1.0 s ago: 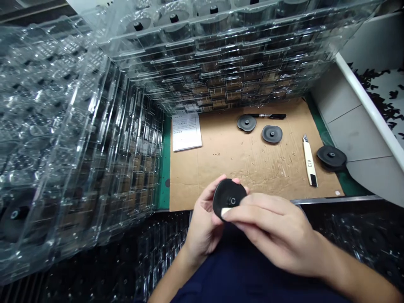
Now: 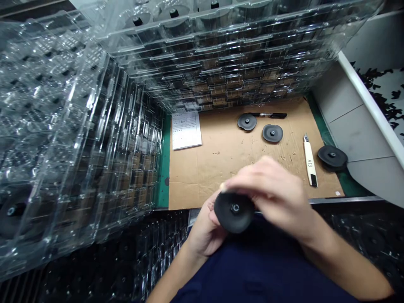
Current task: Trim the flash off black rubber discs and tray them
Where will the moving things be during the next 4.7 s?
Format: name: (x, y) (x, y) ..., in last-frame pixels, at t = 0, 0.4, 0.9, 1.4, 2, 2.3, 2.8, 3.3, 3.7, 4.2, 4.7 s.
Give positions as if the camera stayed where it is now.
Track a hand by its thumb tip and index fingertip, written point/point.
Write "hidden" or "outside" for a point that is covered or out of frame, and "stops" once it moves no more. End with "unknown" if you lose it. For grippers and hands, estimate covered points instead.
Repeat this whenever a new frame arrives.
black rubber disc: (234, 210) (228, 210) hidden hidden (231, 209) (227, 203) (233, 203) (232, 201) (227, 205) (225, 203) (239, 212)
cream wedge sponge: (223, 187) (252, 201) (234, 198) (250, 195) (267, 192) (223, 218) (248, 204) (202, 210) (243, 181) (235, 170) (235, 170)
left hand: (220, 210)/(237, 187) (211, 215)/(232, 185) unknown
right hand: (247, 192)/(229, 193) (251, 201)/(244, 196) (239, 205)/(222, 205) (235, 210)/(216, 208) (269, 191)/(261, 182) (234, 223)/(215, 214) (253, 206)/(239, 198) (230, 212)/(213, 205) (247, 180)/(240, 176) (247, 179)/(241, 168) (259, 193)/(251, 186)

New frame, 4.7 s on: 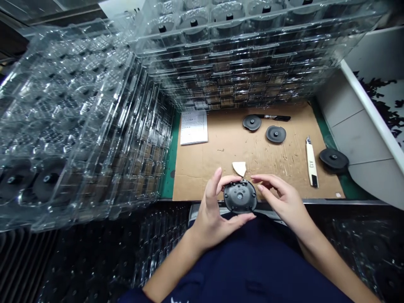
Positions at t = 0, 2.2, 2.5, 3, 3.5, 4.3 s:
black rubber disc: hidden outside outside (263, 141) (236, 213) (197, 177)
left hand: (250, 218)/(220, 170) outside outside (272, 151)/(260, 120) (237, 235)/(226, 183) (192, 186)/(193, 167)
right hand: (259, 186)/(252, 179) (252, 172)/(246, 171) (257, 171)/(249, 170) (257, 168)/(250, 169) (255, 204)/(239, 198) (227, 180)/(225, 177)

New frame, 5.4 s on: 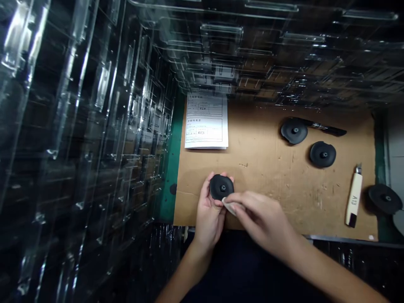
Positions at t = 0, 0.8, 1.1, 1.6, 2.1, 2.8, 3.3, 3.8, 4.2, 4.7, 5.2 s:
cream wedge sponge: (230, 206) (228, 180) (226, 194) (245, 195) (271, 211) (315, 289) (377, 270) (357, 251) (287, 205) (303, 227) (335, 232)
black rubber disc: (222, 188) (222, 188) (221, 191) (223, 189) (226, 191) (281, 234) (343, 279) (325, 267) (305, 246) (275, 215) (281, 220)
left hand: (223, 197)/(213, 176) (221, 197)/(213, 175) (222, 197)/(213, 174) (222, 199)/(214, 174) (225, 200)/(218, 174) (298, 261)/(271, 198) outside/(311, 221) outside/(306, 225) (289, 261)/(293, 206) (260, 213)/(271, 195) (275, 227)/(269, 193)
right hand: (236, 194)/(228, 193) (238, 178)/(229, 174) (234, 191)/(224, 189) (240, 189)/(232, 187) (273, 206)/(264, 203) (303, 268)/(285, 269) (385, 287)/(377, 279) (360, 251)/(344, 249) (282, 209)/(277, 195) (309, 214)/(287, 211) (323, 233)/(316, 211)

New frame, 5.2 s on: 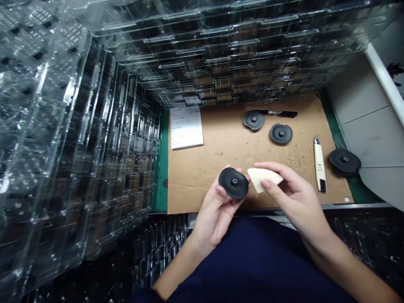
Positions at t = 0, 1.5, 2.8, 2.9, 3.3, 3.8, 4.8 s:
cream wedge sponge: (263, 178) hidden (211, 191) (208, 192) (247, 194) (211, 201) (229, 200)
black rubber disc: (233, 183) hidden hidden (230, 208) (218, 193) (225, 196) hidden
right hand: (259, 183)/(253, 169) (250, 200)/(229, 202) (235, 198)/(216, 194) (237, 193)/(217, 192) (250, 191)/(243, 186) (238, 210)/(224, 195) (247, 198)/(225, 201)

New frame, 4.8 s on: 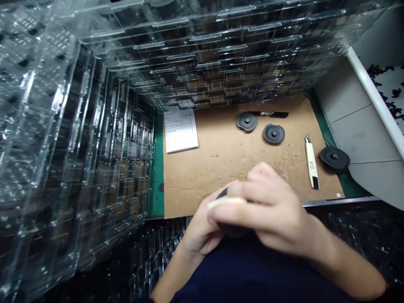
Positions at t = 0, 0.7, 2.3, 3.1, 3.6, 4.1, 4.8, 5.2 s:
cream wedge sponge: (224, 202) (261, 177) (214, 205) (229, 193) (237, 187) (201, 199) (253, 178) (209, 197)
black rubber disc: hidden (226, 203) hidden (222, 195) (227, 200) (228, 211) (219, 200) (217, 197)
right hand: (242, 199)/(220, 203) (261, 185)/(250, 173) (238, 199)/(217, 202) (225, 214)/(208, 205) (248, 199)/(231, 189) (230, 196)/(210, 196) (252, 187)/(241, 173) (242, 206)/(219, 204)

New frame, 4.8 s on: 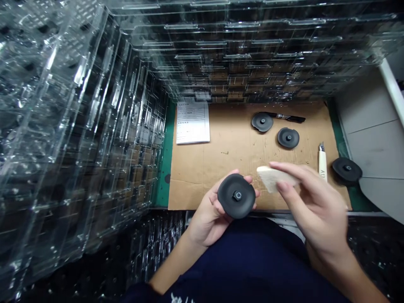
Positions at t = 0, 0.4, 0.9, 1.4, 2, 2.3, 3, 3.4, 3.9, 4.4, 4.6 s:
cream wedge sponge: (273, 178) (228, 192) (282, 199) (234, 216) (254, 183) (255, 185) (257, 181) stops
black rubber disc: (236, 196) (235, 194) (235, 202) (248, 202) (240, 206) (242, 205) (250, 193) (267, 207) (284, 228) (283, 227) (280, 227)
left hand: (225, 205)/(239, 174) (225, 210)/(231, 174) (233, 211)/(234, 177) (255, 213)/(245, 177) (227, 219)/(236, 181) (221, 212)/(239, 180) (258, 219)/(225, 161) (275, 238)/(244, 158) (291, 267)/(265, 171) (284, 249)/(293, 212) (280, 245)/(314, 242)
right hand: (269, 187)/(260, 172) (262, 205)/(241, 201) (279, 207)/(271, 187) (255, 231)/(235, 218) (253, 184)/(246, 178) (253, 186)/(245, 180) (274, 190)/(268, 179) (285, 217)/(273, 194) (305, 250)/(299, 234) (315, 244)/(308, 232) (307, 243)/(302, 230)

